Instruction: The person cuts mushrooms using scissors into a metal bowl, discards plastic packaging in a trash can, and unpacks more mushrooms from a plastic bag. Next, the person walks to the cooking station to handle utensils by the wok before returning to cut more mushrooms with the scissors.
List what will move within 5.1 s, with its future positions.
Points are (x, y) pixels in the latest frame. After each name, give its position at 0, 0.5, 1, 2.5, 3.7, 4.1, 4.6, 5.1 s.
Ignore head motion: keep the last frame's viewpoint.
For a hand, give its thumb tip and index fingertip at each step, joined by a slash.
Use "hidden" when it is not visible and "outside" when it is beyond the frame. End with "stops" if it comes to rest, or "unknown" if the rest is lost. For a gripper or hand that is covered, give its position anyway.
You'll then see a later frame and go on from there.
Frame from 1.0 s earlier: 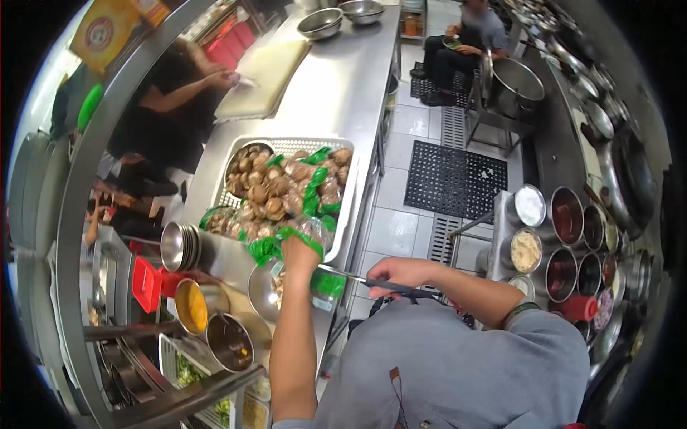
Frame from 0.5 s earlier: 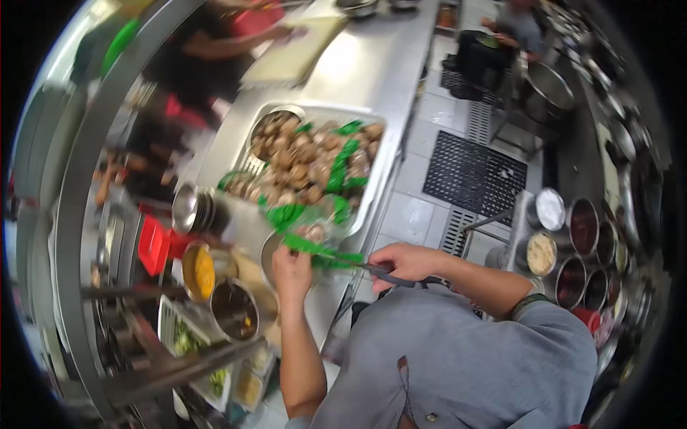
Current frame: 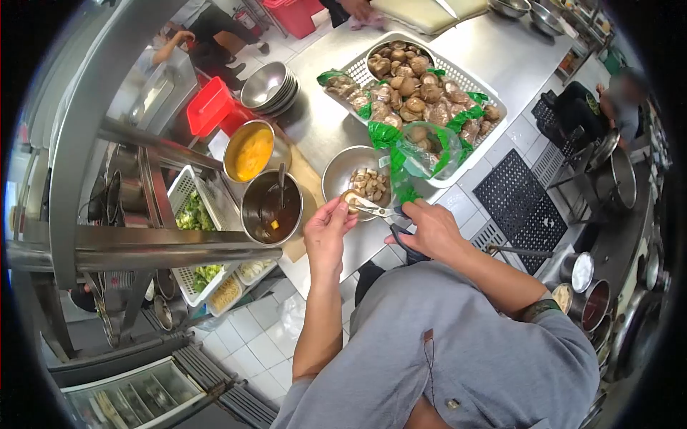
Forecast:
black-handled scissors: (391, 218) (395, 221) (397, 221) (460, 215) (395, 221) (387, 214) (393, 223) (449, 215)
shiitake mushroom: hidden hidden hidden (379, 172) (344, 200) (345, 199) (349, 198) (356, 145)
left hand: (341, 204)/(342, 199) (338, 202)/(338, 199) (345, 195)/(346, 188) (386, 182)/(367, 156) (340, 202)/(336, 194) (348, 204)/(345, 194) (342, 204)/(338, 193) (350, 148)/(345, 136)
right hand: (391, 242)/(412, 218) (387, 237)/(404, 237) (394, 240)/(407, 236) (459, 243)/(463, 227) (390, 239)/(409, 234) (386, 233)/(405, 215) (389, 243)/(407, 237) (440, 231)/(449, 228)

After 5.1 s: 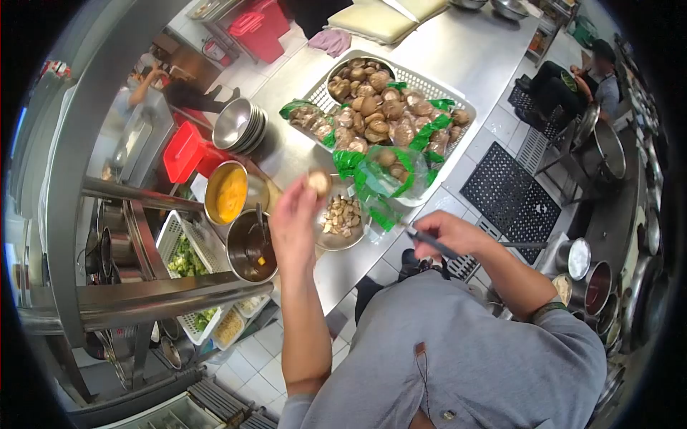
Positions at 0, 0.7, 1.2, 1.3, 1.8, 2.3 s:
black-handled scissors: (422, 237) (478, 205) (478, 192) (477, 190) (463, 143) (456, 149)
clear and green plastic bag: (386, 174) (392, 174) (371, 174) (354, 166) (387, 174) (385, 185)
left hand: (311, 187)/(307, 174) (404, 178)/(395, 178) (397, 184)/(406, 167) (391, 180)/(398, 153) (415, 186)/(412, 159) (413, 200)/(406, 181)
right hand: (413, 256)/(424, 249) (472, 222)/(474, 227) (471, 206)/(472, 212) (468, 203)/(469, 207) (439, 151)/(445, 150) (434, 157)/(440, 155)

